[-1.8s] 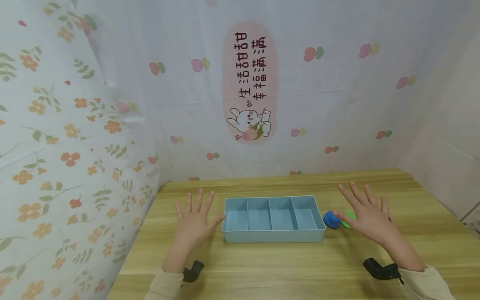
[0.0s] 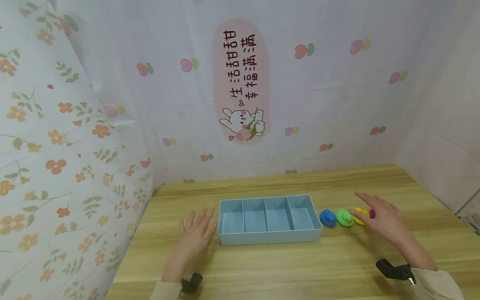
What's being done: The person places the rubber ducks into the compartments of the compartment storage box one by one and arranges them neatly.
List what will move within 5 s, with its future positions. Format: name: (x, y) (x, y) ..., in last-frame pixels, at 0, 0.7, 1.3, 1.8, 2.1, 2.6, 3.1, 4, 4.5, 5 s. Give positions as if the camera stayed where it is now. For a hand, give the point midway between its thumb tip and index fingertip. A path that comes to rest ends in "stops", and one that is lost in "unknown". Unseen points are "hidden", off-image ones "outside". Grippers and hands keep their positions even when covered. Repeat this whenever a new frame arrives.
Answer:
left hand: (217, 215) (222, 221) stops
right hand: (356, 203) (365, 211) (375, 216) (380, 217) (381, 217) (381, 217) (384, 217) (386, 216) (388, 216) (383, 208)

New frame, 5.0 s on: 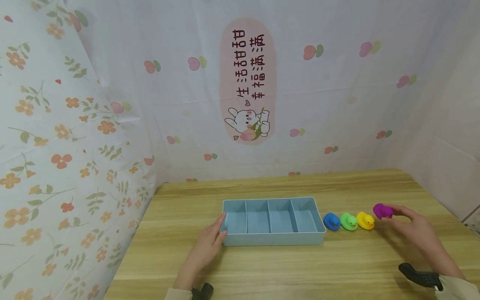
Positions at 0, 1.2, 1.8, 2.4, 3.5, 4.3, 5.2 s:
purple rubber duck: (383, 212) (364, 210) (352, 206) (339, 204) (318, 206) (306, 205) (292, 205)
right hand: (389, 213) (369, 211) (357, 208) (344, 205) (321, 206) (309, 205) (295, 207)

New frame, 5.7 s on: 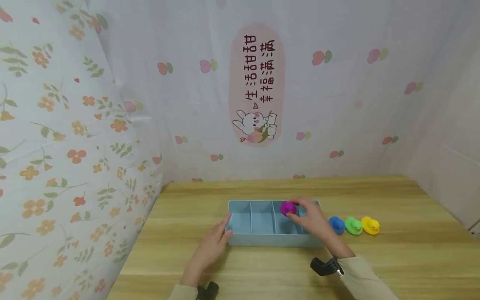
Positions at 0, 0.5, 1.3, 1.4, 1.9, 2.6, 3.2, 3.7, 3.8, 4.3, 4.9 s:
purple rubber duck: (288, 208) (274, 210) (253, 209) (249, 209) (241, 213) (238, 218) (238, 222) stops
right hand: (291, 210) (276, 212) (253, 210) (250, 212) (242, 216) (241, 221) (242, 224) (242, 223) (241, 223) (244, 216) (255, 211)

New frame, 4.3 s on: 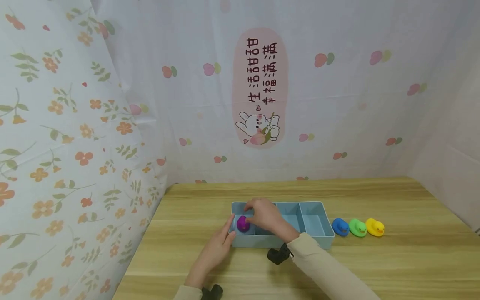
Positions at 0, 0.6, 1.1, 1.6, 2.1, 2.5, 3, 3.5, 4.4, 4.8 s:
right hand: (248, 217) (258, 212) (267, 213) (277, 213) (287, 213) (295, 211) (304, 209) (313, 210) (334, 213) (341, 214)

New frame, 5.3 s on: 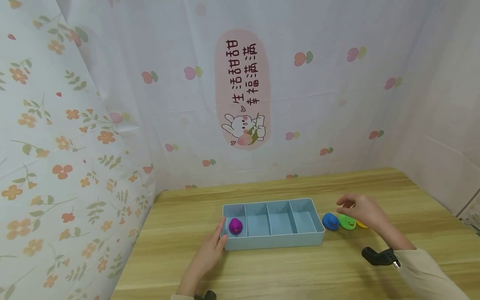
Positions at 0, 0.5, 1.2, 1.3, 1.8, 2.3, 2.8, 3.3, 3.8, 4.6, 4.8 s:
yellow rubber duck: (362, 223) (362, 223) (362, 223) (362, 223) (363, 218) (363, 218) (363, 217) (363, 216) (363, 214) (360, 212) (358, 212)
right hand: (341, 210) (356, 211) (367, 217) (367, 218) (366, 221) (365, 222) (365, 220) (367, 216) (366, 214) (363, 213) (361, 213)

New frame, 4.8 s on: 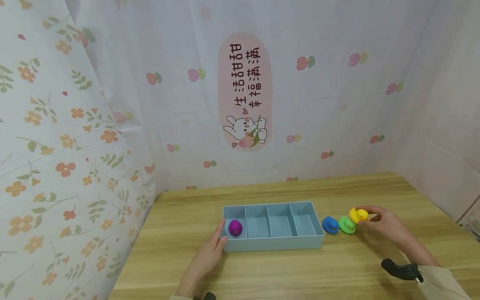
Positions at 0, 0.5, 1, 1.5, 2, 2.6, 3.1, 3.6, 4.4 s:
yellow rubber duck: (359, 216) (354, 214) (345, 211) (337, 211) (329, 211) (319, 211) (309, 211) (298, 211) (284, 211)
right hand: (361, 216) (357, 215) (347, 212) (339, 213) (332, 212) (321, 212) (311, 213) (302, 214) (288, 214)

